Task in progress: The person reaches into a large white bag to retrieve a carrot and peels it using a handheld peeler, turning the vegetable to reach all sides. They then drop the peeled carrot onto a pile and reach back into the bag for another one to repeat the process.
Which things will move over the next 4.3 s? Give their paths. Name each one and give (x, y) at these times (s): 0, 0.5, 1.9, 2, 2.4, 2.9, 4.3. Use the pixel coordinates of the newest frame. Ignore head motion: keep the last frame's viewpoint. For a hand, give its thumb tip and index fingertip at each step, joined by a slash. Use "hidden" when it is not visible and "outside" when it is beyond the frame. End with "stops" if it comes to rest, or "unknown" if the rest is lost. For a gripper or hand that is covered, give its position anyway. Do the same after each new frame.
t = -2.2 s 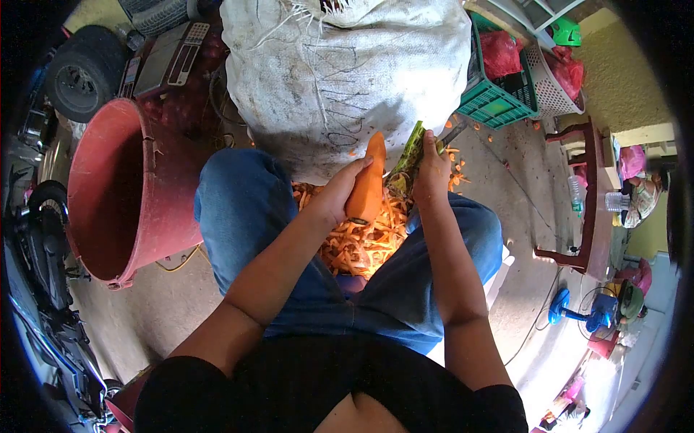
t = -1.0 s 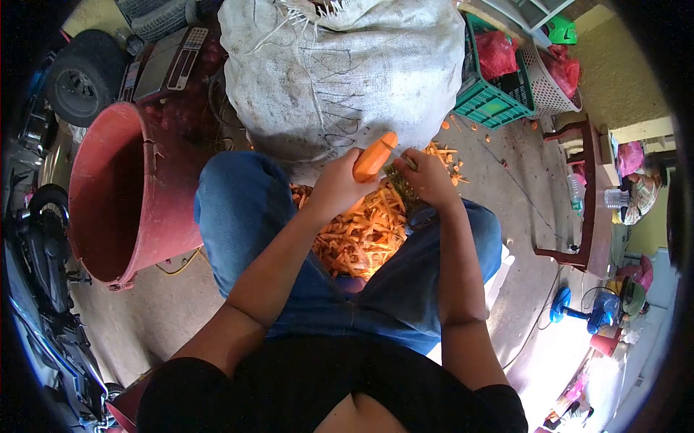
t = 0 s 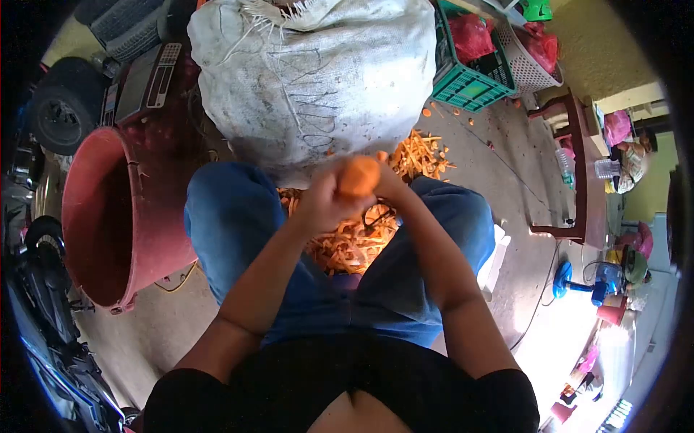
orange carrot: (357, 179) (341, 143) (354, 171) (357, 181) (370, 215) (124, 167) hidden
green handheld peeler: (380, 210) (368, 178) (387, 199) (388, 205) (372, 177) (361, 205) (409, 164)
small knife: (388, 136) (388, 120) (374, 168) (372, 170) (356, 175) (340, 180) (394, 137)
left hand: (370, 200)/(366, 174) (335, 159)/(329, 136) (354, 196)/(352, 165) (357, 209)/(358, 182) (367, 228)/(376, 197) (141, 170)/(113, 153) (325, 10)/(321, 8)
right hand: (348, 180)/(348, 169) (366, 135)/(360, 131) (376, 171)/(376, 157) (372, 172)/(372, 158) (367, 159)/(374, 155) (347, 186)/(352, 180) (398, 147)/(401, 146)

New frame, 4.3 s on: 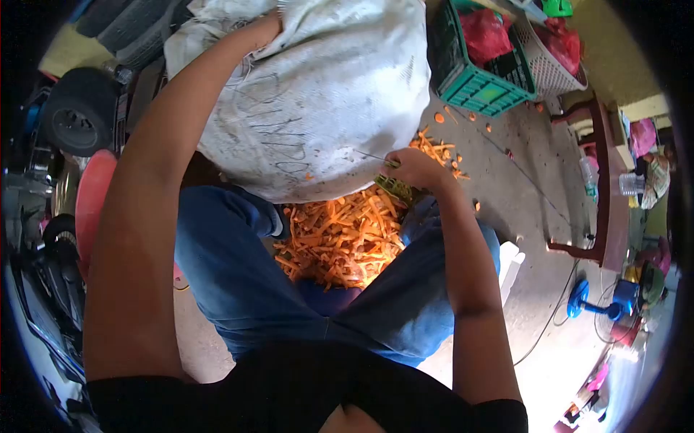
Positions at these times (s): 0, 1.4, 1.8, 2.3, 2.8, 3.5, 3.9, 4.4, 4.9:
orange carrot: hidden (178, 53) (290, 221) (307, 239) (311, 254) (307, 256) (309, 266) (308, 269) (306, 251)
green handheld peeler: (397, 189) (393, 188) (397, 190) (366, 201) (307, 249) (299, 248) (413, 186) (360, 192) (307, 238)
small knife: (381, 159) (375, 160) (385, 165) (406, 165) (332, 219) (326, 218) (458, 171) (407, 185) (338, 206)
left hand: (295, 20)/(294, 17) (153, 47)/(158, 34) (259, 199)/(279, 194) (296, 211)/(316, 217) (301, 223)/(324, 228) (301, 224)/(317, 231) (306, 246)/(324, 252) (308, 244)/(327, 258) (308, 221)/(323, 232)
right hand: (383, 172)/(390, 167) (375, 172)/(383, 164) (379, 173)/(388, 166) (373, 165)/(363, 167) (315, 213)/(321, 214) (305, 217)/(313, 211) (433, 165)/(428, 172) (376, 171)/(380, 179) (318, 207)/(321, 205)

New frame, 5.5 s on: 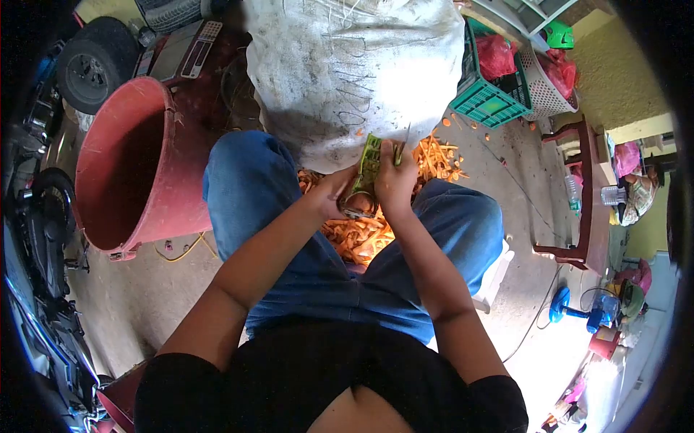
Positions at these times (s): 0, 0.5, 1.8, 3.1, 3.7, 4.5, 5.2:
orange carrot: (356, 193) (356, 176) (355, 190) (364, 178) (361, 179) (367, 186) (374, 211)
green handheld peeler: (365, 173) (400, 154) (367, 170) (416, 150) (395, 160) (419, 150) (444, 147)
small knife: (402, 146) (438, 141) (399, 147) (449, 142) (437, 137) (455, 144) (478, 140)
left hand: (362, 157)/(378, 169) (354, 154)/(366, 167) (360, 160)/(377, 172) (366, 164)/(373, 172) (359, 152)/(376, 164) (370, 163)/(385, 182) (375, 181)/(382, 200)
right hand: (389, 140)/(385, 147) (422, 132)/(418, 134) (387, 138)/(385, 142) (438, 130)/(433, 133) (418, 135)/(409, 139) (443, 132)/(433, 140) (469, 129)/(460, 134)

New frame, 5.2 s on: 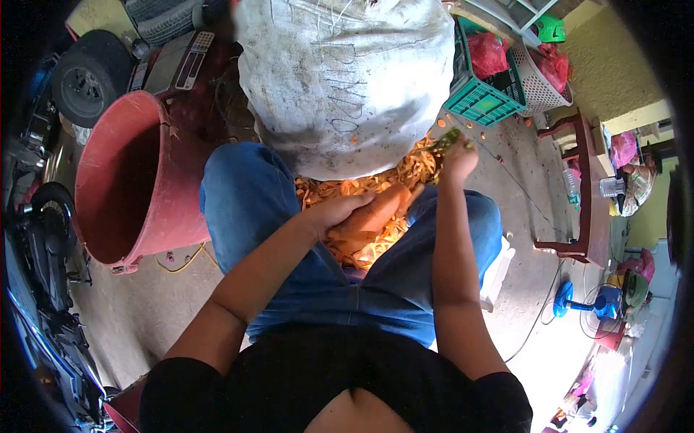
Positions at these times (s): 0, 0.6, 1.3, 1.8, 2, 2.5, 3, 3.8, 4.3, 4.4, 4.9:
orange carrot: (370, 218) (363, 206) (352, 190) (360, 189) (354, 198) (362, 190) (373, 217) (364, 197) (369, 210) (367, 201) (356, 182)
green handheld peeler: (438, 149) (410, 148) (369, 168) (390, 164) (364, 178) (400, 159) (450, 147) (432, 151) (436, 146) (450, 149) (399, 157)
small knife: (472, 141) (443, 142) (400, 145) (427, 143) (392, 159) (442, 141) (486, 142) (470, 147) (470, 141) (486, 142) (436, 140)
left hand: (370, 187)/(378, 206) (366, 178)/(379, 194) (360, 165)/(375, 175) (359, 166)/(375, 178) (354, 164)/(371, 172) (359, 167)/(371, 178) (374, 189)/(382, 209) (366, 175)/(380, 189) (371, 184)/(382, 198) (369, 180)/(382, 194) (359, 166)/(365, 172)
right hand: (462, 131)/(454, 135) (429, 132)/(426, 140) (390, 139)/(387, 144) (413, 140)/(406, 144) (381, 149)/(381, 151) (422, 136)/(414, 141) (470, 135)/(460, 139) (458, 135)/(448, 138) (462, 131)/(455, 138) (474, 136)/(463, 141) (421, 135)/(412, 141)

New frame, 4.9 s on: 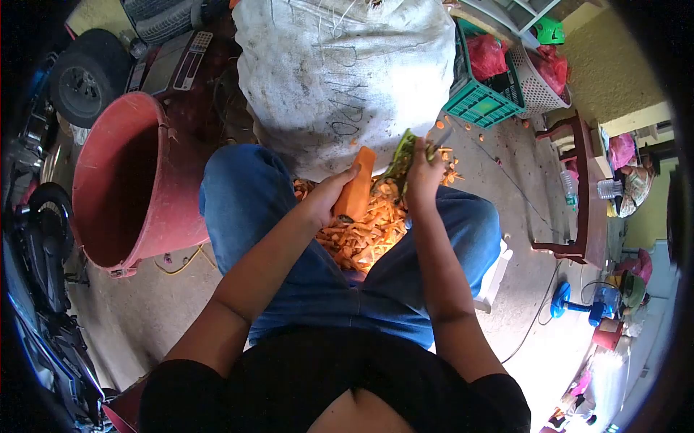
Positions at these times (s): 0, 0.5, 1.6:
orange carrot: (356, 186) (370, 214) (359, 190)
green handheld peeler: (399, 161) (439, 150) (411, 156)
small knife: (437, 144) (471, 147) (447, 147)
left hand: (359, 170)/(365, 176) (367, 182)/(380, 206) (369, 178)/(368, 177)
right hand: (422, 139)/(413, 145) (464, 135)/(456, 140) (435, 138)/(427, 142)

